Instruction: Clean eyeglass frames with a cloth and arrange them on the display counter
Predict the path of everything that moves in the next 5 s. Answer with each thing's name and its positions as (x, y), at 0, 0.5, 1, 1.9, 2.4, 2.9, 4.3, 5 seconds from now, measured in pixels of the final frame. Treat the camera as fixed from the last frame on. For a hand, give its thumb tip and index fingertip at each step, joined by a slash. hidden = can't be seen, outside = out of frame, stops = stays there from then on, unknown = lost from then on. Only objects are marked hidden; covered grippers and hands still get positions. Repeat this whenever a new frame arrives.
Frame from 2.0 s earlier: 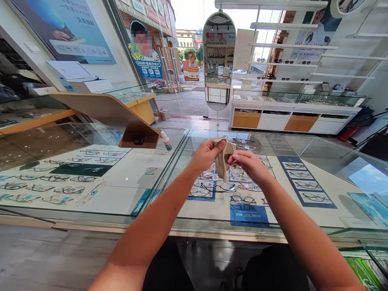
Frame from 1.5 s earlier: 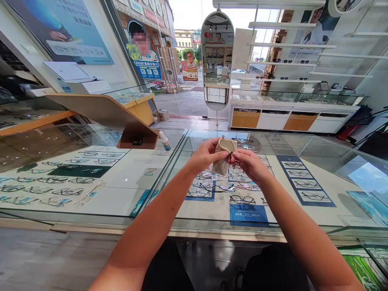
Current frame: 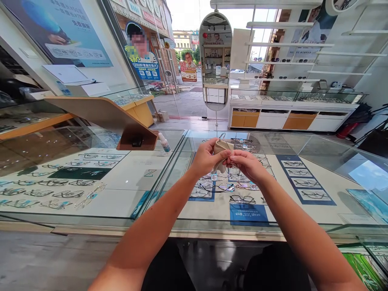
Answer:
beige cleaning cloth: (222, 151) (223, 155) (221, 157) (223, 156) (229, 164) (228, 166) (232, 161) (225, 161)
thin metal-rimmed eyeglasses: (230, 152) (232, 151) (231, 151) (233, 145) stops
left hand: (234, 154)/(224, 152) (227, 148)/(227, 148) (223, 140)/(224, 151) (221, 138)/(225, 143) (232, 148)/(237, 153) (232, 148)/(238, 152) (244, 161)/(241, 154) (239, 152)/(237, 149)
right hand: (229, 157)/(227, 162) (233, 154)/(232, 159) (230, 155)/(229, 162) (239, 144)/(237, 151) (242, 142)/(240, 147) (237, 145)/(234, 150) (239, 143)/(232, 143) (237, 146)/(228, 146)

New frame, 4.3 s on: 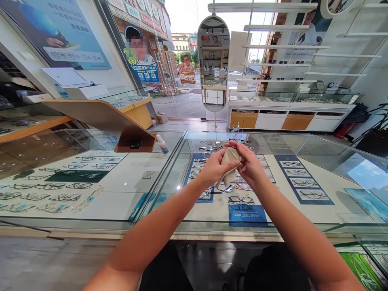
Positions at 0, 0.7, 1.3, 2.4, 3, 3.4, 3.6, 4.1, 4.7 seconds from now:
beige cleaning cloth: (230, 162) (223, 162) (224, 166) (223, 156) (224, 158) (222, 164) (220, 166) (223, 158) (222, 160)
left hand: (241, 162)/(238, 155) (236, 153)/(235, 150) (230, 149)/(236, 153) (230, 147)/(233, 151) (238, 158)/(234, 156) (232, 149)/(232, 154) (227, 144)/(229, 154) (233, 151)/(230, 153) (235, 153)/(232, 155)
right hand: (236, 144)/(230, 144) (234, 147)/(225, 147) (235, 146)/(229, 147) (235, 146)/(235, 150) (234, 145)/(232, 149) (232, 148)/(229, 152) (227, 151)/(227, 148) (221, 161)/(221, 152) (231, 149)/(228, 149)

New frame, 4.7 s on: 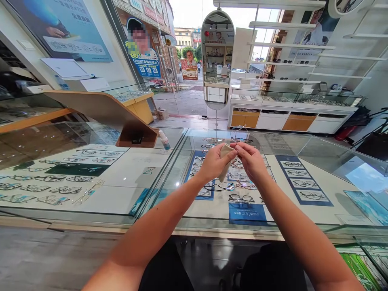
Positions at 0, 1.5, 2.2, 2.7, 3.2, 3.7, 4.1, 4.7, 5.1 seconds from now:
beige cleaning cloth: (226, 158) (229, 153) (225, 153) (229, 150) (199, 149) (188, 147) (175, 165) stops
thin metal-rimmed eyeglasses: (235, 145) (235, 144) (236, 147) (233, 145) (245, 140) (242, 140) (239, 144) (233, 148) (233, 143)
left hand: (239, 151)/(235, 153) (234, 146)/(231, 149) (220, 140)/(217, 142) (227, 142)/(225, 146) (201, 131)/(201, 132) (194, 149)/(188, 146) (222, 145)/(217, 126) (234, 154)/(229, 136) (227, 146)/(213, 132)
right hand: (236, 147)/(232, 147) (235, 149)/(234, 151) (236, 148)/(234, 151) (232, 153)/(231, 157) (245, 142)/(246, 146) (247, 144)/(247, 146) (244, 148)/(244, 151) (239, 152)/(240, 157) (257, 146)/(259, 139)

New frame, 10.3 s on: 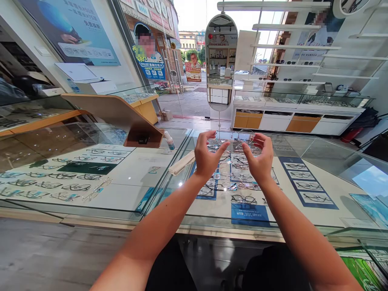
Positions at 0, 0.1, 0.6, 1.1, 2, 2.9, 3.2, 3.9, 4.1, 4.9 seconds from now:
left hand: (229, 144)/(216, 134) (229, 144)/(217, 134) (230, 144)/(216, 133) (229, 144)/(216, 133) (229, 146)/(217, 132) (231, 146)/(219, 132) (233, 150)/(227, 135) (234, 151)/(228, 135) stops
right hand: (244, 145)/(254, 136) (244, 145)/(254, 135) (243, 145)/(254, 135) (257, 141)/(255, 135) (256, 139)/(252, 138) (257, 139)/(253, 137) (246, 145)/(242, 145) (242, 145)/(241, 148) (242, 145)/(240, 149) (240, 148)/(239, 150)

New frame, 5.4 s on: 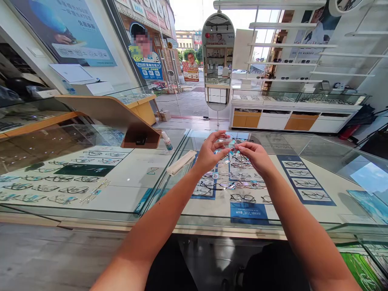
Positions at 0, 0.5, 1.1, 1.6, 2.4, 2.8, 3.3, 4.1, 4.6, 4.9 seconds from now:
thin metal-rimmed eyeglasses: (232, 146) (232, 144) (230, 144) (261, 150) (259, 151) (257, 151) (258, 151) (234, 144) (226, 151) (229, 154)
left hand: (230, 150)/(226, 132) (235, 150)/(234, 151) (229, 147)/(226, 151) (245, 162)/(244, 164) (250, 164)/(248, 166) (247, 164)/(245, 166) (248, 162)/(247, 165) (233, 146)/(229, 148) (229, 148)/(223, 152) (231, 151)/(226, 154)
right hand: (237, 147)/(235, 148) (235, 147)/(234, 148) (236, 148)/(235, 152) (277, 128)/(275, 141) (269, 129)/(268, 143) (266, 130)/(266, 144) (267, 130)/(266, 144) (275, 130)/(269, 145) (237, 154)/(241, 149) (236, 153)/(240, 150)

